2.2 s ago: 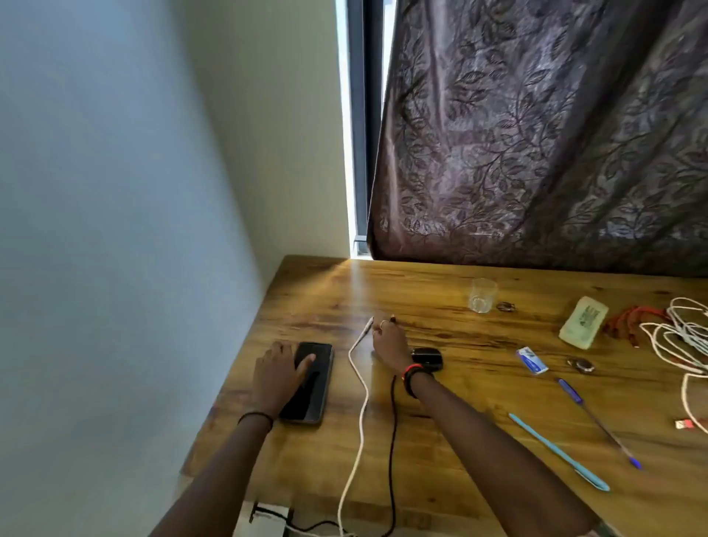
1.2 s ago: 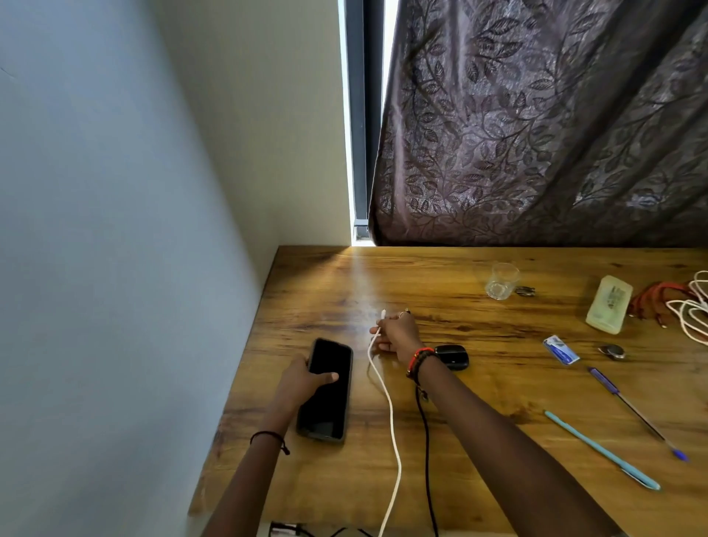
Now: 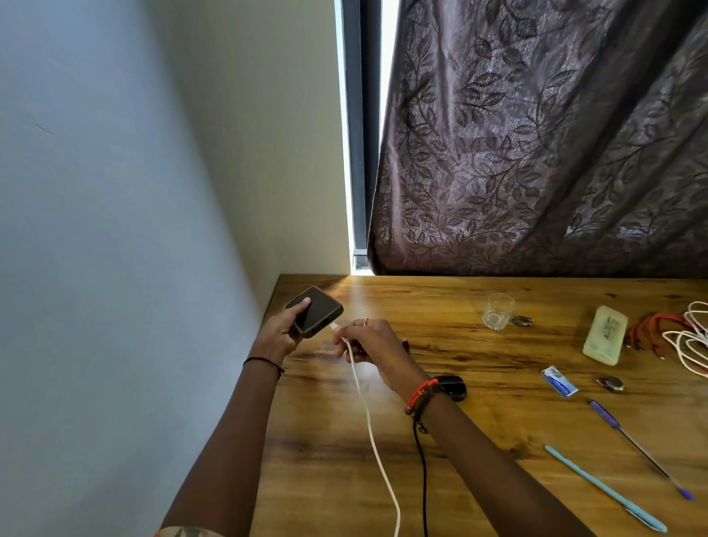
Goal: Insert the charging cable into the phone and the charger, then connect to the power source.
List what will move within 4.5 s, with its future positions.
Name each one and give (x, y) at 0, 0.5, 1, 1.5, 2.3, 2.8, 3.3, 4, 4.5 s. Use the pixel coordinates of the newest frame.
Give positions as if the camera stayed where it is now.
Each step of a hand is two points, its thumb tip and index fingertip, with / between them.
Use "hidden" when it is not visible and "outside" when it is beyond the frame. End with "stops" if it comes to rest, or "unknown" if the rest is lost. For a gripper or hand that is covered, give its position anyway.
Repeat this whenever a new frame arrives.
black smartphone: (314, 311) (326, 311) (330, 309) (334, 309) (336, 333) (352, 382) (353, 395) (358, 403) (358, 403)
white phone charging cable: (371, 435) (374, 439) (374, 445) (382, 451) outside stops
black charging cable: (423, 460) (423, 460) (423, 460) (423, 460) (423, 460) (423, 470) (429, 461) (468, 473) (490, 496)
left hand: (314, 301)/(309, 309) (326, 302)/(318, 309) (328, 300)/(319, 307) (329, 298)/(319, 305) (336, 323)/(326, 327) (357, 369)/(350, 371) (359, 381)/(339, 383) (419, 367)/(419, 366) (459, 396)/(444, 378)
right hand: (339, 334)/(334, 342) (343, 335)/(342, 343) (349, 332)/(343, 341) (354, 332)/(350, 339) (407, 355)/(400, 356) (413, 354)/(403, 348) (406, 350)/(405, 343) (466, 362)/(464, 365) (481, 381)/(480, 385)

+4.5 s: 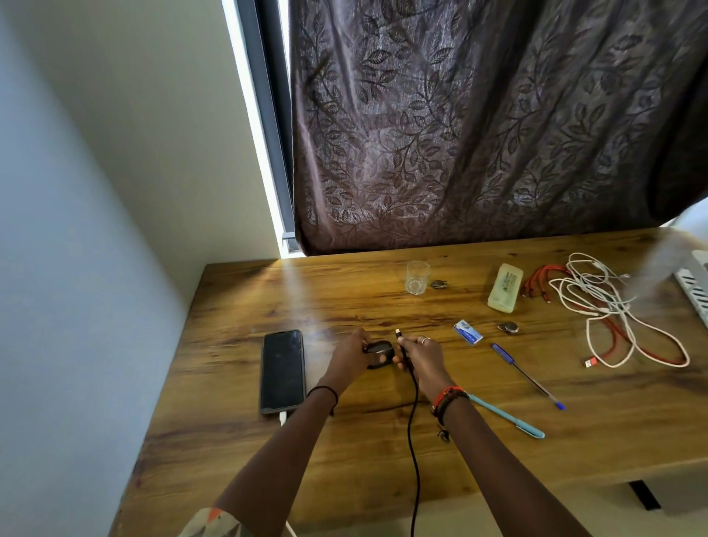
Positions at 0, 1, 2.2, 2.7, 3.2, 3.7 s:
black charging cable: (409, 437) (404, 433) (387, 444) (381, 459) (378, 458) (364, 458)
small black charging case: (378, 354) (351, 283) (352, 297) (360, 351) (352, 362) (352, 364)
left hand: (382, 356)/(369, 343) (340, 276)/(350, 280) (348, 293)/(350, 284) (358, 354)/(358, 346) (342, 376)/(345, 366) (332, 366)/(327, 348)
right hand: (399, 340)/(399, 344) (365, 295)/(367, 309) (357, 308)/(358, 313) (373, 369)/(373, 353) (368, 373)/(366, 368) (375, 369)/(379, 363)

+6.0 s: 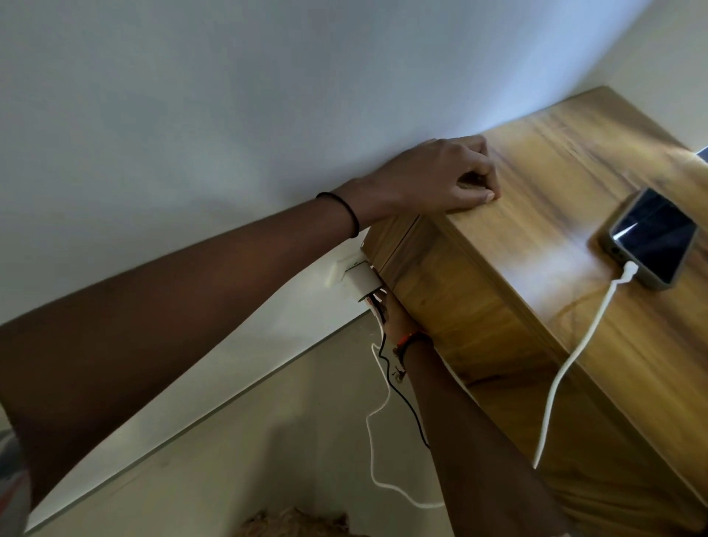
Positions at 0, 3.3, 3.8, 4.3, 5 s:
left hand: (491, 196)/(492, 198) (488, 191)/(491, 192) (487, 192)/(490, 194) (488, 197)/(488, 200) (551, 192)/(560, 196)

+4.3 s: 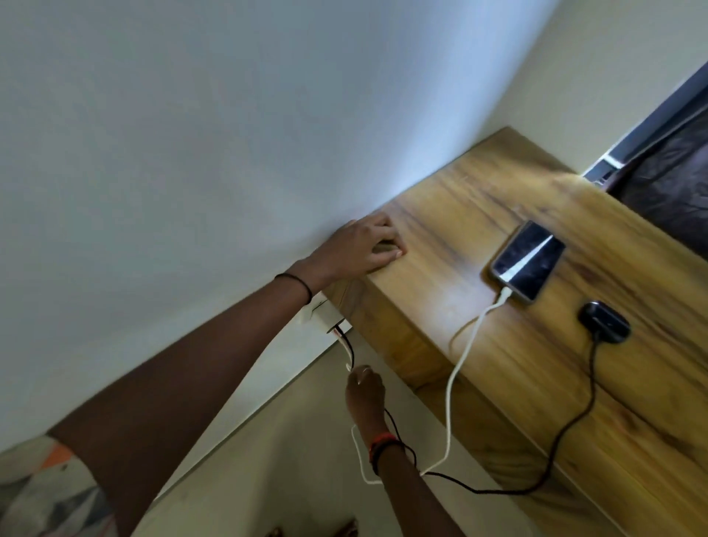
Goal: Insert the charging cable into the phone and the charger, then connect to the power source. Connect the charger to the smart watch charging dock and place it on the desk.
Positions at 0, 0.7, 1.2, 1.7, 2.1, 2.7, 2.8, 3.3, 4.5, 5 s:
black smartphone: (528, 260) (528, 260) (528, 260) (528, 261) (541, 255) (628, 209) (651, 194) outside (631, 225) (530, 283)
left hand: (400, 253)/(403, 253) (446, 243)/(453, 245) (499, 233)/(495, 227) (514, 239)/(523, 254) (529, 229)/(533, 243) (610, 165)/(620, 181) (630, 149)/(644, 164) (706, 93)/outside (609, 185)/(618, 176) (508, 254)/(515, 250)
right hand: (357, 370)/(356, 373) (533, 317)/(520, 310) (567, 286)/(557, 282) (554, 266)/(535, 271) (576, 270)/(567, 260) (676, 232)/(680, 217) (702, 220)/(706, 203) outside (669, 256)/(672, 243) (557, 303)/(557, 293)

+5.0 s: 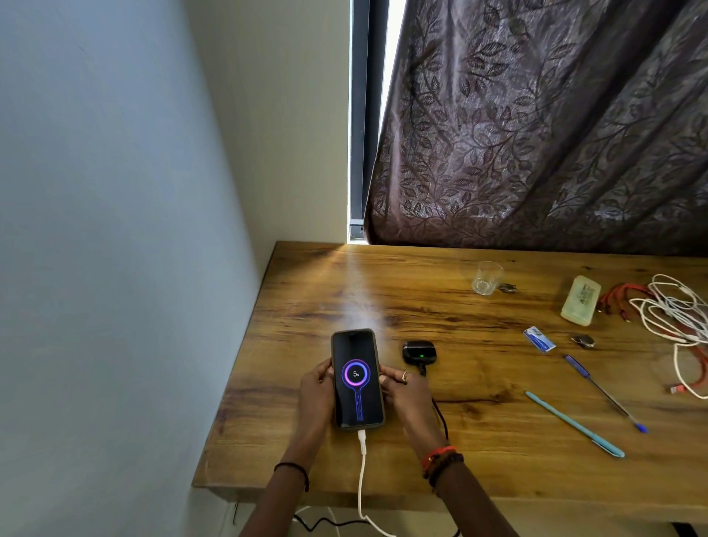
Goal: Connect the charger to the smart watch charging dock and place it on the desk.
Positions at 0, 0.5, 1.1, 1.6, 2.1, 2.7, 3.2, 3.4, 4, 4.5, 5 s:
black charging cable: (444, 426) (444, 426) (447, 475) (664, 447) stops
small black charging case: (419, 352) (419, 352) (419, 352) (419, 353) (426, 354) (485, 321) (540, 290) (556, 279) (556, 273) (537, 271) (504, 284)
left hand: (330, 371)/(334, 358) (330, 377)/(332, 364) (330, 359)/(334, 347) (404, 358)/(406, 331) (420, 363)/(413, 335) (475, 343)/(464, 297) (531, 320)/(515, 254) (544, 311)/(527, 241) (553, 306)/(531, 236) (534, 300)/(517, 236) (489, 308)/(480, 256)
right hand: (382, 378)/(378, 366) (381, 386)/(378, 375) (411, 357)/(404, 361) (433, 368)/(431, 339) (437, 366)/(433, 338) (497, 346)/(498, 296) (545, 322)/(558, 255) (561, 313)/(580, 239) (559, 305)/(582, 234) (542, 301)/(556, 235) (515, 310)/(526, 251)

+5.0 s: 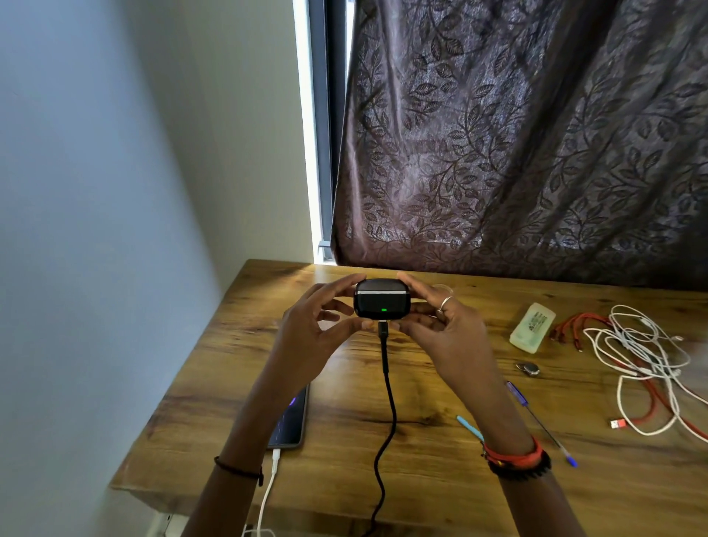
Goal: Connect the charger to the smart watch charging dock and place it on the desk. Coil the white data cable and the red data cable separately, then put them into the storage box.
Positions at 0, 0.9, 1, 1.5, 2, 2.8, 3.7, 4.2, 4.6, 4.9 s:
small black charging case: (382, 299) (361, 375) (361, 380) (360, 382) (360, 383) (360, 383) hidden hidden hidden hidden
left hand: (368, 321)/(361, 272) (349, 388)/(350, 360) (347, 390)/(349, 364) (350, 392)/(349, 362) (355, 395)/(359, 382) (590, 472)/(596, 474) (705, 417)/(701, 413) (654, 351)/(662, 348) (673, 335)/(673, 334) (681, 338)/(666, 346)
right hand: (393, 325)/(401, 269) (369, 388)/(373, 358) (369, 394)/(372, 363) (376, 397)/(374, 361) (404, 416)/(399, 392) (631, 498)/(616, 476) outside outside outside outside

